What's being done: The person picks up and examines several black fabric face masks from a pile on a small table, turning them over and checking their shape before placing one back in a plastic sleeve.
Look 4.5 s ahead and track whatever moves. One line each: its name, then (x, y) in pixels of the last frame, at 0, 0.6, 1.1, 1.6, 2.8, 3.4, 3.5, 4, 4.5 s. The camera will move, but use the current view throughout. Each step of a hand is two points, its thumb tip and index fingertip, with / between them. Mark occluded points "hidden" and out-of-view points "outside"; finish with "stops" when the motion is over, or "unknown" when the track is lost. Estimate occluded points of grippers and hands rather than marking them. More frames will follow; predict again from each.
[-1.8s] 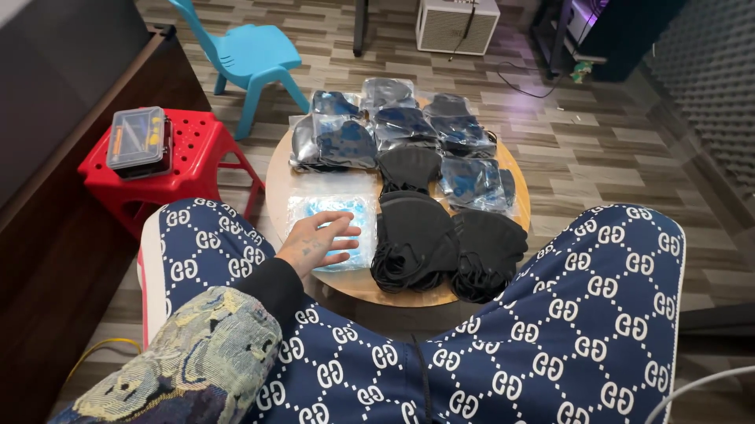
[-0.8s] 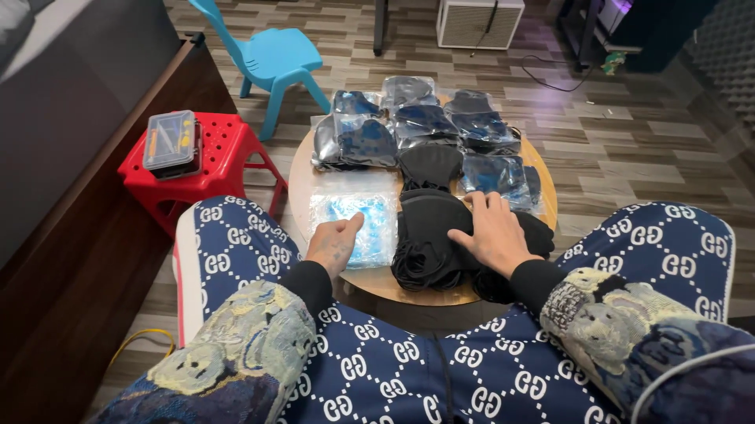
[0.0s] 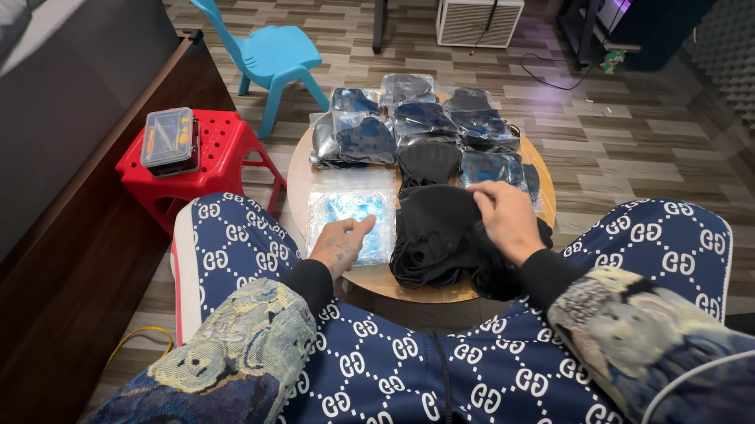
black fabric face mask bunch: (446, 224) (417, 229) (391, 238) (395, 244) (390, 237) (410, 243) (413, 243) (424, 241) (423, 242)
black fabric face mask: hidden hidden (435, 223) (435, 223) (451, 231) (423, 246) (423, 246) hidden hidden
left hand: (375, 217)/(361, 240) (423, 215)/(409, 218) (392, 221)/(384, 228) (391, 228)/(379, 236) (386, 221)/(376, 234) (406, 213)/(406, 232) (392, 199)/(399, 226) (389, 200)/(400, 206) (389, 204)/(409, 201)
right hand: (477, 194)/(468, 188) (448, 213)/(437, 208) (449, 224)/(452, 209) (449, 237)/(462, 208) (481, 206)/(473, 201) (433, 235)/(440, 236) (434, 235)/(441, 236) (439, 221)/(434, 229) (437, 220)/(431, 231)

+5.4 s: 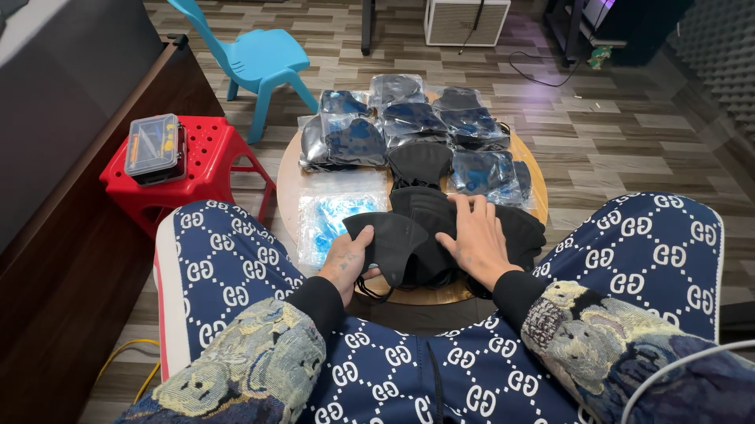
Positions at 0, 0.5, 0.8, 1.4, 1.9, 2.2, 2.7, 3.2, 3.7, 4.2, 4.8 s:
black fabric face mask bunch: (388, 240) (386, 242) (387, 243) (383, 238) (390, 245) (401, 253) (406, 253) (409, 245) (411, 248) (384, 247) (387, 247)
black fabric face mask: (426, 218) (426, 218) (429, 221) (449, 240) (414, 249) (410, 255) (408, 253) hidden hidden hidden hidden
left hand: (374, 222)/(372, 236) (378, 219)/(371, 233) (377, 226)/(370, 238) (369, 218)/(368, 231) (401, 222)/(399, 241) (407, 226)/(405, 245) (397, 219)/(396, 241) (368, 205)/(386, 202) (396, 214)/(408, 225) (374, 226)/(367, 239) (378, 229)/(371, 240)
right hand: (440, 236)/(452, 202) (444, 233)/(453, 212) (449, 225)/(458, 212) (462, 209)/(452, 203) (419, 227)/(420, 220) (414, 227)/(415, 221) (411, 225)/(410, 215) (423, 217)/(415, 231) (418, 214)/(414, 229) (437, 233)/(441, 218) (441, 225)/(451, 210)

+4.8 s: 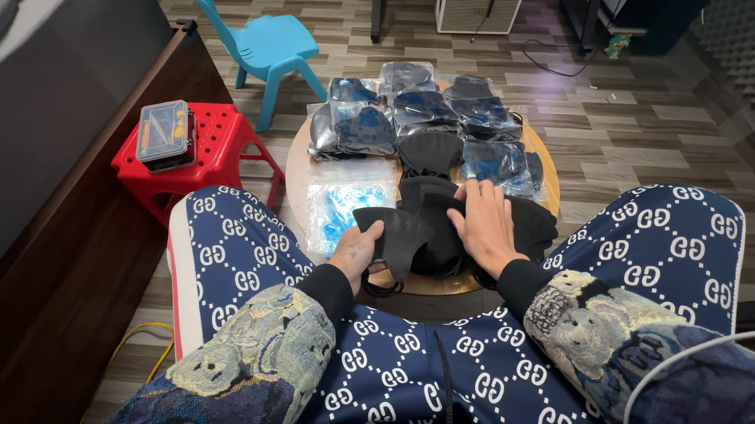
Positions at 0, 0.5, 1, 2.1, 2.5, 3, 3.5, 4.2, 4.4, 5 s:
black fabric face mask bunch: (396, 237) (384, 225) (409, 238) (417, 233) (415, 239) (395, 235) (396, 234) (391, 230) (381, 227) (407, 238)
black fabric face mask: (434, 213) (429, 248) (418, 242) hidden hidden hidden hidden hidden hidden hidden
black fabric face mask: hidden hidden hidden hidden hidden (432, 210) (432, 210) (454, 209) (460, 225) (418, 240)
left hand: (388, 217)/(380, 229) (388, 210)/(385, 223) (418, 214)/(419, 229) (376, 191)/(394, 187) (412, 214)/(407, 224) (389, 215)/(382, 228) (389, 213)/(382, 225) (382, 212)/(375, 225) (372, 209)/(366, 221) (404, 206)/(410, 226)
right hand: (451, 216)/(462, 200) (445, 217)/(434, 210) (418, 214)/(423, 209) (431, 203)/(429, 219) (425, 206)/(424, 220) (444, 231)/(451, 208) (448, 217)/(459, 198) (470, 176)/(464, 171) (478, 191)/(469, 187) (411, 213)/(418, 204)

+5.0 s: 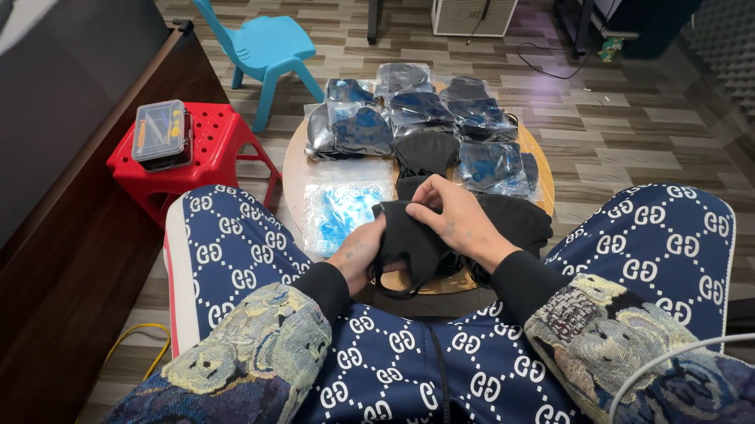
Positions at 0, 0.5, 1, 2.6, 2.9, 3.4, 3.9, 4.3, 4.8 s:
black fabric face mask bunch: (403, 238) (412, 238) (411, 234) (376, 228) (378, 229) stops
left hand: (400, 205)/(407, 226) (397, 199)/(397, 222) (370, 191)/(393, 187) (362, 208)/(359, 220) (364, 209)/(360, 219) (363, 212)/(362, 221) (369, 214)/(367, 225) stops
right hand: (407, 212)/(414, 203) (425, 204)/(424, 212) (424, 199)/(418, 210) outside outside unknown

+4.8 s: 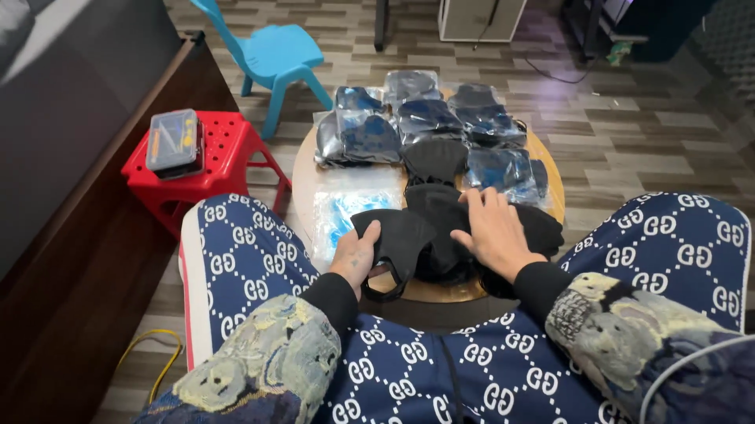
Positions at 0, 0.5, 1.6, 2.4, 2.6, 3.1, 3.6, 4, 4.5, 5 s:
black fabric face mask bunch: (395, 238) (395, 242) (395, 241) (417, 249) (421, 251) (445, 227) (425, 245) (426, 243) (426, 247) (406, 247)
black fabric face mask: (441, 216) (441, 216) (457, 239) (425, 250) hidden hidden hidden hidden hidden hidden
left hand: (382, 221)/(375, 231) (384, 222)/(375, 231) (380, 219)/(375, 229) (407, 203)/(413, 229) (414, 222)/(416, 234) (433, 265)/(421, 254) (411, 226)/(409, 239) (392, 201)/(403, 197) (411, 214)/(421, 223) (396, 229)/(393, 240)
right hand: (456, 238)/(465, 204) (457, 230)/(466, 215) (472, 203)/(463, 198) (425, 222)/(432, 211) (424, 222)/(425, 223) (460, 196)/(461, 198) (435, 217)/(432, 226) (435, 212)/(430, 233) (430, 215)/(425, 231) (445, 233)/(447, 225)

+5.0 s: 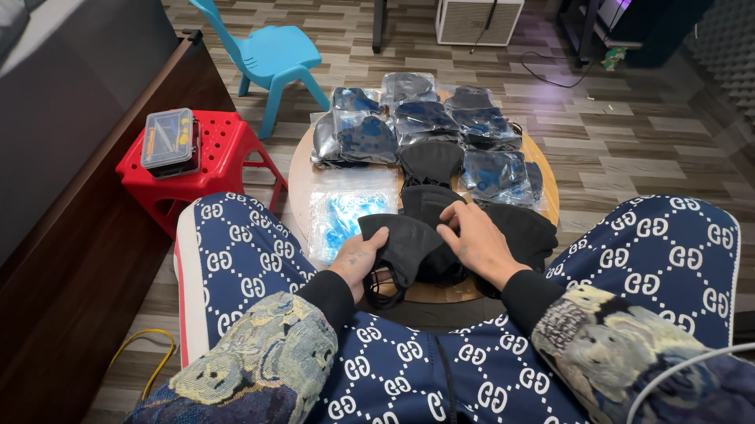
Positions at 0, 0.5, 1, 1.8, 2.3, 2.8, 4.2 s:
black fabric face mask bunch: (402, 244) (404, 245) (397, 240) (410, 247) (417, 245) (422, 238) (405, 245)
black fabric face mask: (434, 213) (434, 213) (455, 216) (424, 255) hidden hidden hidden
left hand: (392, 225)/(388, 237) (396, 225)/(389, 236) (387, 219)/(382, 230) (421, 226)/(419, 239) (409, 214)/(411, 231) (377, 197)/(394, 191) (394, 230)/(384, 236)
right hand: (442, 230)/(443, 222) (451, 234)/(462, 207) (474, 192)/(476, 186) (425, 225)/(423, 211) (432, 212)/(436, 206) (444, 212)/(436, 225) (451, 238)/(458, 211)

